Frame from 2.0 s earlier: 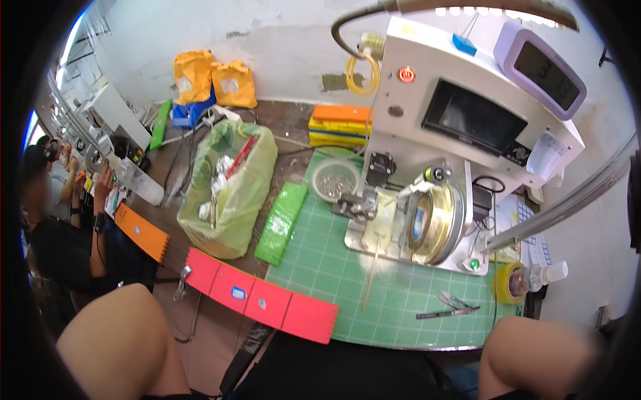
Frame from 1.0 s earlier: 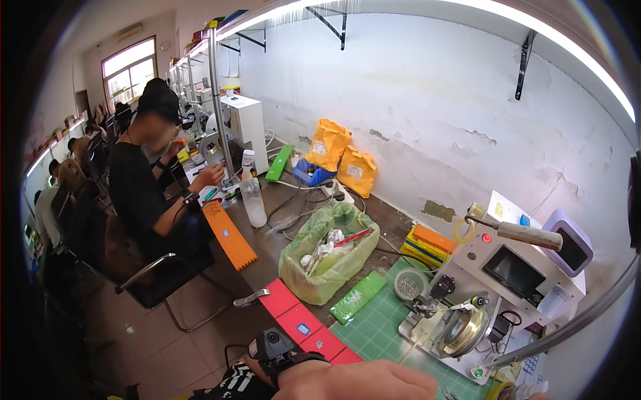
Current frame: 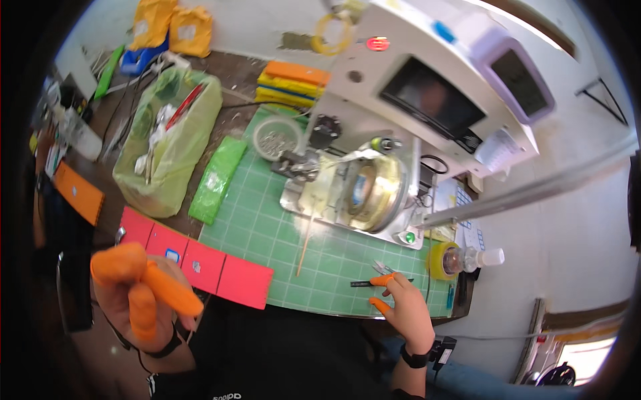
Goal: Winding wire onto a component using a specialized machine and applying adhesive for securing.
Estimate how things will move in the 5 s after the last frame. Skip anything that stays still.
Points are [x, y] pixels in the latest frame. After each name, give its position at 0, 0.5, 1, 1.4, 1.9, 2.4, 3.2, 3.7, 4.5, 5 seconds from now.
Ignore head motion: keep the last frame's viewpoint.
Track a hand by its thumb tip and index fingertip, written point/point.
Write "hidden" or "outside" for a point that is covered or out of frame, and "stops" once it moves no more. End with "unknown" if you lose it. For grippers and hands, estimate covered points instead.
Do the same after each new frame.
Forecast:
left hand: [137, 300]/[130, 240] [137, 216]/[150, 183] [193, 231]/[194, 208] [215, 169]/[223, 151] [262, 144]/[264, 133] [252, 151]/[254, 142] [278, 141]/[280, 122] [262, 137]/[259, 130] [274, 141]/[271, 134] [268, 150]/[263, 144]
right hand: [374, 299]/[377, 287] [330, 285]/[331, 274] [306, 283]/[304, 262] [287, 281]/[286, 265] [293, 290]/[281, 273] [293, 279]/[285, 265] [309, 270]/[302, 259] [302, 286]/[297, 275] [307, 286]/[309, 279] [309, 285]/[308, 276]

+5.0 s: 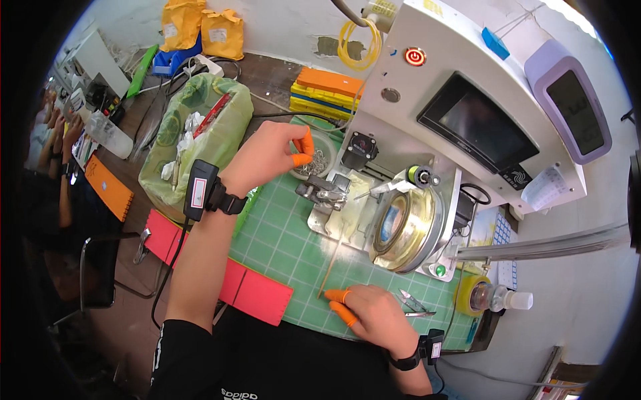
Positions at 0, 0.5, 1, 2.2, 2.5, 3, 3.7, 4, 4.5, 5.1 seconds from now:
tiny silver metal component: hidden hidden hidden [306, 299] [311, 302] [313, 303] [333, 308] hidden hidden hidden
left hand: [306, 160]/[301, 153] [299, 151]/[310, 145] [299, 156]/[309, 152] [296, 303]/[295, 290] [305, 306]/[304, 294] [305, 316]/[307, 306] [317, 306]/[321, 303] [314, 305]/[320, 306] [335, 194]/[340, 183] [355, 218]/[354, 201]
right hand: [336, 307]/[337, 297] [334, 308]/[335, 301] [333, 307]/[336, 301] [318, 314]/[316, 295] [319, 313]/[323, 304] [318, 310]/[322, 302] [332, 313]/[337, 307] [337, 311]/[341, 305] [331, 251]/[332, 226] [381, 220]/[373, 206]

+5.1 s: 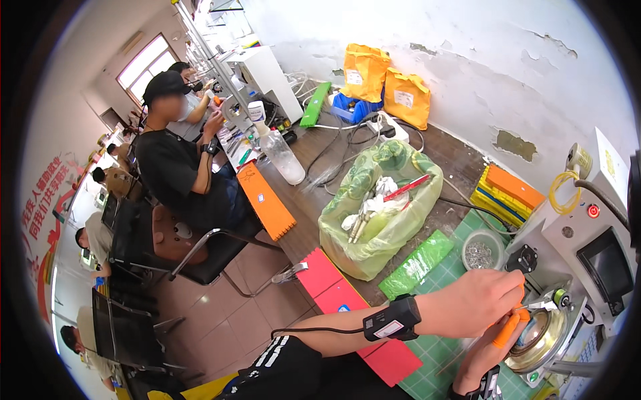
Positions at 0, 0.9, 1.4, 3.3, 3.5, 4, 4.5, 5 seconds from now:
left hand: [502, 314]/[507, 300] [494, 306]/[499, 299] [478, 305]/[494, 301] [477, 300]/[488, 300] [458, 300]/[473, 284] [463, 315]/[479, 298] [447, 321]/[459, 304] [469, 300]/[491, 275]
right hand: [513, 318]/[511, 304] [495, 308]/[502, 302] [498, 306]/[503, 305] [490, 302]/[496, 290] [489, 301]/[493, 294] [508, 312]/[514, 304] [491, 314]/[502, 303] [509, 311]/[507, 303]

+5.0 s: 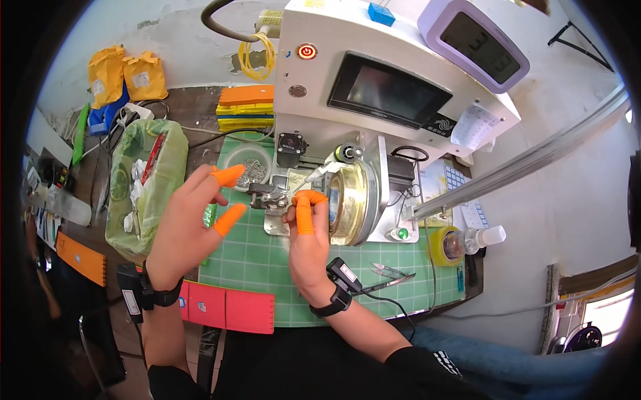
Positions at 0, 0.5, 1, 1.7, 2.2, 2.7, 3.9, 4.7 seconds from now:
thin clear wire strand: hidden hidden hidden hidden hidden hidden [555, 179] [498, 227]
left hand: [239, 216]/[240, 180] [258, 219]/[261, 182] [258, 212]/[267, 183] [273, 218]/[275, 206] [269, 219]/[278, 207] [240, 231]/[248, 220] [314, 306]/[321, 298] [323, 301]/[321, 281]
right hand: [301, 200]/[295, 195] [293, 202]/[291, 197] [292, 202]/[293, 197] [290, 203]/[292, 198] [292, 204]/[292, 196] [297, 207]/[291, 202] [555, 186]/[558, 180] [487, 237]/[502, 227]

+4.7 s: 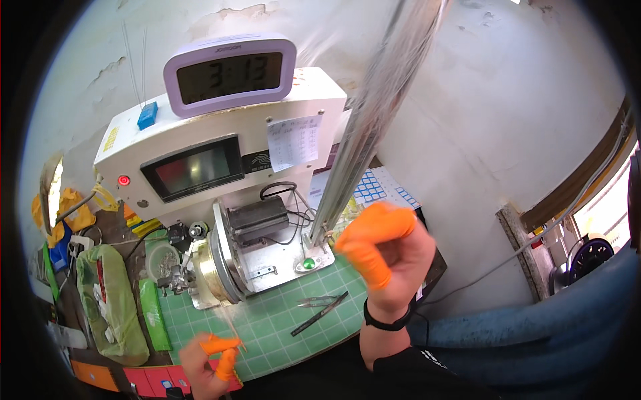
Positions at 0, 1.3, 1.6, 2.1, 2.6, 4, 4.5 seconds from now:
thin clear wire strand: [335, 243] hidden hidden hidden [282, 263] [292, 246] [342, 227]
left hand: [239, 350]/[233, 335] [192, 286]/[183, 270] [216, 273]/[210, 260] [168, 316]/[170, 299] [161, 303]/[151, 287] [163, 289]/[162, 278] [156, 290]/[156, 269]
right hand: [326, 258]/[340, 241] [250, 260]/[245, 249] [256, 265]/[255, 236] [259, 262]/[254, 257] [275, 257]/[274, 247] [299, 250]/[296, 243] [353, 236]/[351, 227]

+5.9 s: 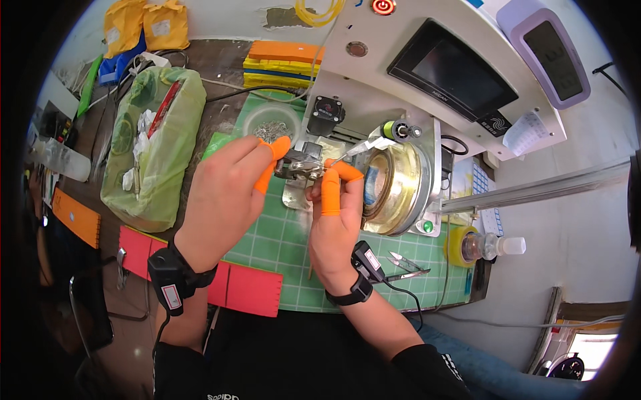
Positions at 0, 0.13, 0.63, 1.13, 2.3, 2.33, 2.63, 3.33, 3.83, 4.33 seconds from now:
thin clear wire strand: [327, 167] [325, 169] hidden hidden [444, 209] [444, 209] [452, 210] [468, 212] hidden hidden
left hand: [260, 168]/[266, 157] [256, 170]/[266, 157] [245, 160]/[262, 142] [231, 173]/[248, 161] [242, 165]/[262, 146] [242, 165]/[261, 146] [245, 167]/[260, 149] [247, 172]/[262, 148] [254, 173]/[275, 144] [301, 129]/[313, 141]
right hand: [322, 177]/[324, 163] [329, 178]/[325, 166] [324, 218]/[309, 214] [363, 270]/[345, 286] [447, 222]/[454, 213] [447, 222]/[454, 212] [450, 221]/[464, 209] [461, 219]/[478, 210] [486, 282]/[495, 272] [359, 346]/[354, 327]

